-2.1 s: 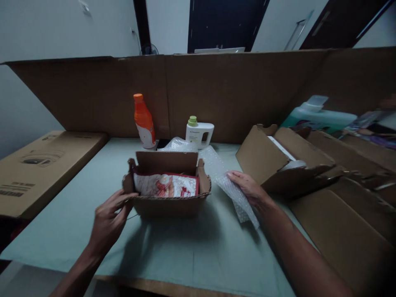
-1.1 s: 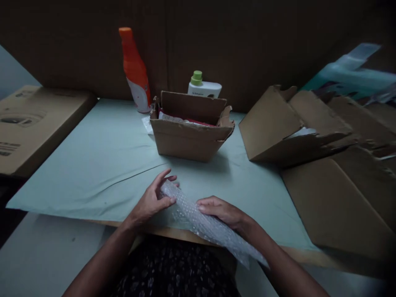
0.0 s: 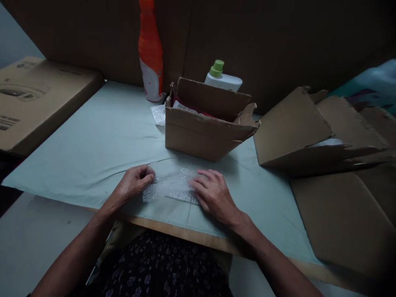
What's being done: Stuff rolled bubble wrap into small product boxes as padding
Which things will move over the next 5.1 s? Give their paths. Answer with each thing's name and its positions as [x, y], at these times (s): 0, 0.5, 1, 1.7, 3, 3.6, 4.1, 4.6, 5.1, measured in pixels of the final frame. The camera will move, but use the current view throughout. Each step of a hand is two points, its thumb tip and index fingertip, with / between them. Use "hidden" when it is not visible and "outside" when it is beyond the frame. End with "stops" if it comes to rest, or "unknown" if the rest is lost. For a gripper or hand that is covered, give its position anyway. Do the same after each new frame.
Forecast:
bubble wrap sheet: [173, 186] [184, 194] [187, 182] [185, 192] [189, 210] [186, 212] [185, 193] [184, 191] [183, 197]
left hand: [154, 177]/[152, 179] [157, 167]/[156, 172] [178, 191]/[183, 174] [157, 224]/[165, 192] [164, 168]/[170, 164] [164, 243]/[181, 233] [171, 206]/[173, 186] [174, 200]/[179, 188] [174, 201]/[179, 190]
right hand: [197, 193]/[187, 187] [207, 207]/[200, 200] [185, 185]/[181, 171] [218, 212]/[209, 211] [205, 243]/[199, 211] [204, 269]/[187, 236] [193, 219]/[186, 212] [198, 210]/[194, 202] [193, 209]/[187, 198]

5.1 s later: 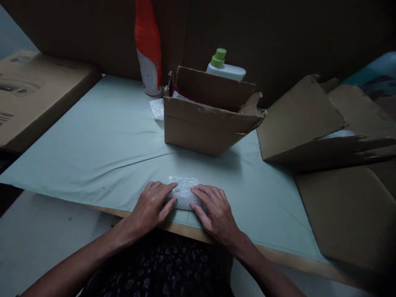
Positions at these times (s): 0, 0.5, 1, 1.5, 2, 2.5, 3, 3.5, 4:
small open cardboard box with red-and-white pouch: [209, 116] [209, 116] [209, 116] [209, 116] [211, 118] [210, 112] [206, 112] [246, 130] [190, 152]
bubble wrap sheet: [183, 192] [182, 197] [202, 207] [218, 210] [289, 117] [199, 129] [197, 139] [194, 150] [191, 164]
left hand: [174, 196]/[179, 186] [179, 198]/[180, 188] [196, 210]/[197, 188] [190, 134]/[203, 102] [182, 135]/[191, 131] [171, 127]/[179, 122] [161, 121]/[145, 94] [201, 135]/[202, 124] [150, 163]/[151, 154]
right hand: [193, 205]/[187, 193] [189, 198]/[184, 193] [205, 208]/[202, 200] [228, 209]/[220, 202] [300, 117]/[300, 108] [211, 131]/[213, 136] [282, 126]/[279, 127] [260, 158]/[262, 152] [222, 179]/[236, 154]

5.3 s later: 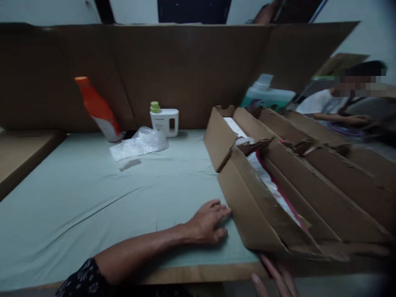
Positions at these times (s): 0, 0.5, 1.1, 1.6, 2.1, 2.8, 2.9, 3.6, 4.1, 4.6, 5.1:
small open cardboard box with red-and-white pouch: [269, 202] [250, 179] stops
long flat bubble wrap strip: [141, 147] [141, 147] [141, 147] [135, 143] [167, 155] [133, 152] [133, 152] [146, 158] [107, 130] [125, 143] [130, 143]
small crumpled bubble wrap piece: [145, 133] [145, 133] [145, 133] [145, 133] [145, 133] [136, 131] [142, 128] stops
left hand: [224, 236]/[228, 210] [163, 230]/[173, 217] [123, 175]/[126, 173] [122, 171]/[125, 173] [121, 171]/[124, 173] [121, 171]/[125, 172] [121, 171]/[124, 173] [120, 174]/[124, 173] [119, 173]/[124, 173] [120, 172]/[125, 173] [122, 170]/[125, 173]

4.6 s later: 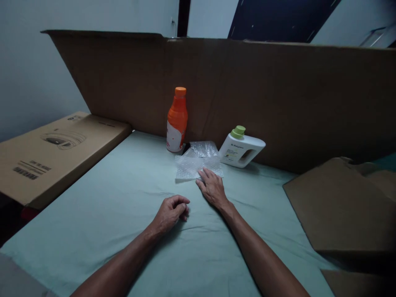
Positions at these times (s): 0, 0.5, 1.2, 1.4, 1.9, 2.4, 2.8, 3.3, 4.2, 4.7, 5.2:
long flat bubble wrap strip: [197, 167] [200, 168] [204, 166] [207, 163] [202, 170] stops
left hand: [189, 205]/[188, 204] [192, 204]/[187, 203] [198, 190]/[199, 180] [196, 187]/[195, 175] [201, 238]/[202, 221] [202, 244]/[203, 228] [201, 245]/[204, 229] outside outside outside unknown
right hand: [197, 180]/[197, 171] [197, 179]/[198, 170] [207, 177]/[204, 171] [209, 177]/[206, 170] [206, 182]/[204, 175] [248, 263]/[248, 241] [337, 293]/[357, 270] [275, 289]/[265, 265] unknown

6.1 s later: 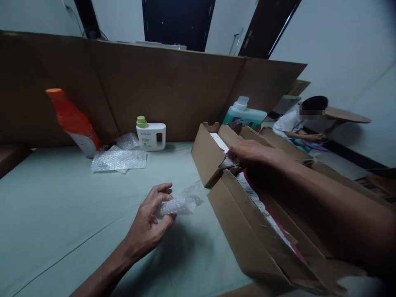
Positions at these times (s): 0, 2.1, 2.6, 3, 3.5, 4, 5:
bubble wrap sheet: [178, 205] [127, 148] stops
loosely folded bubble wrap piece: [229, 159] [105, 140] stops
rolled bubble wrap piece: hidden hidden [211, 190] [209, 207] [274, 247] [190, 212] [127, 201]
rolled bubble wrap piece: hidden hidden hidden hidden [277, 201] [199, 200] hidden
left hand: [170, 208]/[174, 203] [142, 207]/[144, 197] [210, 202]/[207, 186] [214, 217]/[205, 207] [259, 243]/[266, 239] [190, 216]/[185, 200] unknown

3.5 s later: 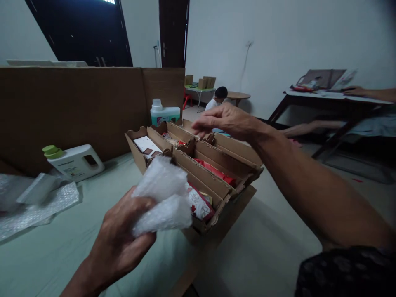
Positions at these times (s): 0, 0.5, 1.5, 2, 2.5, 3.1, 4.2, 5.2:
small open cardboard box with red-and-white pouch: [201, 191] [201, 191] [201, 191] [201, 191] [201, 191] hidden [172, 198] [80, 227]
loosely folded bubble wrap piece: [11, 191] [11, 191] [11, 191] [11, 191] outside [3, 189] outside outside
rolled bubble wrap piece: [162, 214] [117, 222] [31, 255] outside hidden hidden hidden hidden
rolled bubble wrap piece: [162, 177] [126, 205] hidden hidden hidden hidden hidden hidden
folded bubble wrap piece: hidden hidden hidden hidden [28, 171] [44, 181] hidden hidden
left hand: [149, 219]/[157, 212] [114, 227]/[114, 213] unknown
right hand: [196, 131]/[196, 138] [212, 145]/[212, 147] unknown

